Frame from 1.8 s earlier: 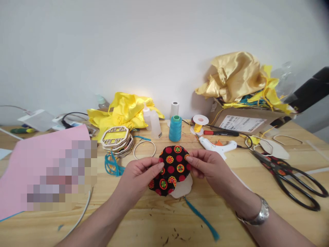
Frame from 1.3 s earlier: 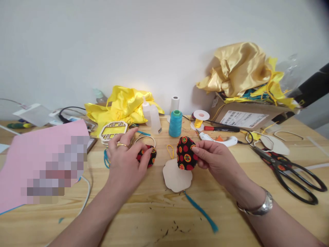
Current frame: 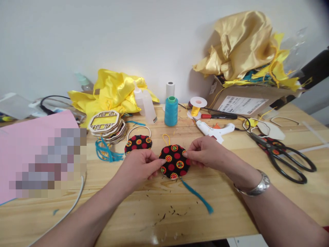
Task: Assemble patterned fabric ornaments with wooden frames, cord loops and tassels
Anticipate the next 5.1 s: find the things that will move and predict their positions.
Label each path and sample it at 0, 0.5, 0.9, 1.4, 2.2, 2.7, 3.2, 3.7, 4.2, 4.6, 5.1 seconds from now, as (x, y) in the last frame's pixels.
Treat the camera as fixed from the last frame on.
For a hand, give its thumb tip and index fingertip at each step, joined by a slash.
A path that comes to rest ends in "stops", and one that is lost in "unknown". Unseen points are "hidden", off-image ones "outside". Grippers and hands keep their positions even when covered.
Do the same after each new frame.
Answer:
left hand: (167, 160)/(158, 168) (168, 160)/(158, 169) (168, 161)/(159, 170) (168, 161)/(158, 169) (170, 171)/(173, 154) (169, 171)/(172, 155) (161, 155)/(166, 154) (164, 157)/(165, 153) (162, 151)/(161, 148) (157, 147)/(157, 144) (159, 147)/(159, 145)
right hand: (183, 154)/(191, 160) (183, 153)/(190, 160) (182, 153)/(189, 159) (183, 153)/(189, 160) (182, 169)/(170, 156) (182, 169)/(171, 157) (180, 153)/(169, 147) (179, 155)/(169, 149) (178, 150)/(170, 143) (187, 139)/(180, 135) (186, 142)/(179, 142)

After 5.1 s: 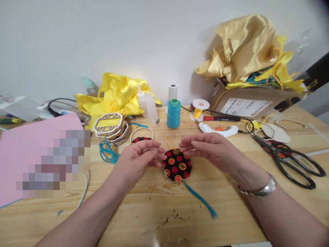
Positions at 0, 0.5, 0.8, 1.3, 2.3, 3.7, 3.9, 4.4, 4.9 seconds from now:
left hand: (162, 149)/(162, 147) (168, 158)/(169, 156) (173, 168)/(176, 168) (166, 157)/(167, 149) (173, 173)/(172, 152) (174, 183)/(170, 146) (171, 176)/(167, 144) (171, 170)/(173, 150) (169, 162)/(172, 152)
right hand: (189, 145)/(182, 144) (186, 156)/(181, 161) (182, 166)/(174, 175) (185, 146)/(177, 142) (182, 174)/(172, 154) (183, 177)/(175, 146) (184, 174)/(176, 145) (182, 169)/(175, 156) (183, 163)/(177, 156)

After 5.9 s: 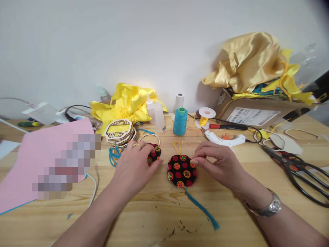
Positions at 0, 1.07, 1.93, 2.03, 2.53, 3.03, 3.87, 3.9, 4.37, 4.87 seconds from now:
black patterned fabric piece: (151, 154) (222, 147) (294, 153) (305, 154) stops
round wooden ring: (149, 143) (149, 143) (151, 142) (155, 139) (178, 158) (194, 153) (259, 162) stops
scalloped wooden outline frame: (273, 141) (273, 141) (273, 141) (273, 141) (273, 141) (273, 141) (276, 139) (276, 139) (287, 136) (236, 132)
left hand: (159, 157)/(154, 156) (157, 150)/(160, 148) (152, 150)/(154, 154) (154, 150)/(157, 153) (166, 152)/(166, 158) (163, 152)/(170, 153) (172, 161)/(176, 162) (172, 161)/(176, 162) (171, 160)/(175, 162) (164, 151)/(169, 152)
right hand: (192, 159)/(194, 164) (237, 139)/(229, 141) unknown

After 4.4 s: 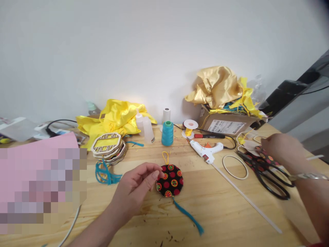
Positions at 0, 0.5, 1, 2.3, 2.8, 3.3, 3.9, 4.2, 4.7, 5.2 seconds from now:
scalloped wooden outline frame: (253, 143) (211, 143) (160, 173) (158, 217) (158, 220) (159, 222) (155, 160) (157, 160) (162, 164) (163, 166)
left hand: (159, 171)/(163, 172) (152, 163)/(157, 163) (155, 163)/(156, 165) (160, 201)/(169, 207) unknown
right hand: (264, 138)/(268, 148) (216, 145)/(218, 151) (183, 160)/(180, 162) (171, 175)/(169, 180) (172, 174)/(171, 180) (177, 164)/(177, 169) outside (173, 207)/(171, 213) (169, 195)/(165, 201) (172, 194)/(169, 201)

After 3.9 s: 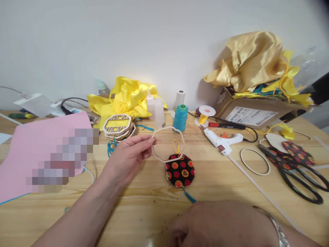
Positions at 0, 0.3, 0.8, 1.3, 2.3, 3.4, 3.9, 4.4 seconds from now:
scalloped wooden outline frame: (168, 144) (170, 144) (175, 149) (175, 151) (176, 152) (182, 161) (182, 168) (181, 168)
left hand: (156, 139)/(157, 138) (157, 141)/(158, 142) (168, 148)/(164, 157) (171, 154)/(166, 162) (171, 152)/(164, 161) (179, 164)/(174, 145) (179, 184)/(176, 150) (178, 183)/(177, 152)
right hand: outside (184, 192)/(181, 198) (180, 180)/(175, 185) (183, 180)/(179, 186) (196, 224)/(207, 229) (194, 154)/(187, 148) (190, 158)/(188, 159) (191, 158)/(188, 160)

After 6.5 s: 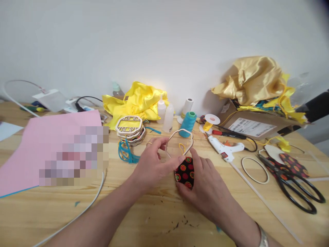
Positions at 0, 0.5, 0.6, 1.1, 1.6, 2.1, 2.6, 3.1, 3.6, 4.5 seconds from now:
wooden ornament base with yellow loop and teal tassel: (186, 174) (210, 160) (214, 160) (186, 173) (183, 172) (187, 169) stops
white hot glue gun: (224, 149) (224, 149) (224, 149) (224, 149) (224, 149) (222, 148) (236, 151) (256, 140) (216, 150) (208, 158)
right hand: (182, 178)/(189, 149) (215, 158)/(206, 144) (221, 154)/(207, 145) (182, 178)/(190, 148) (178, 184)/(191, 153) (232, 150)/(219, 144) (242, 154)/(229, 148) (261, 145)/(237, 142) (209, 155)/(218, 163) (200, 164)/(212, 169)

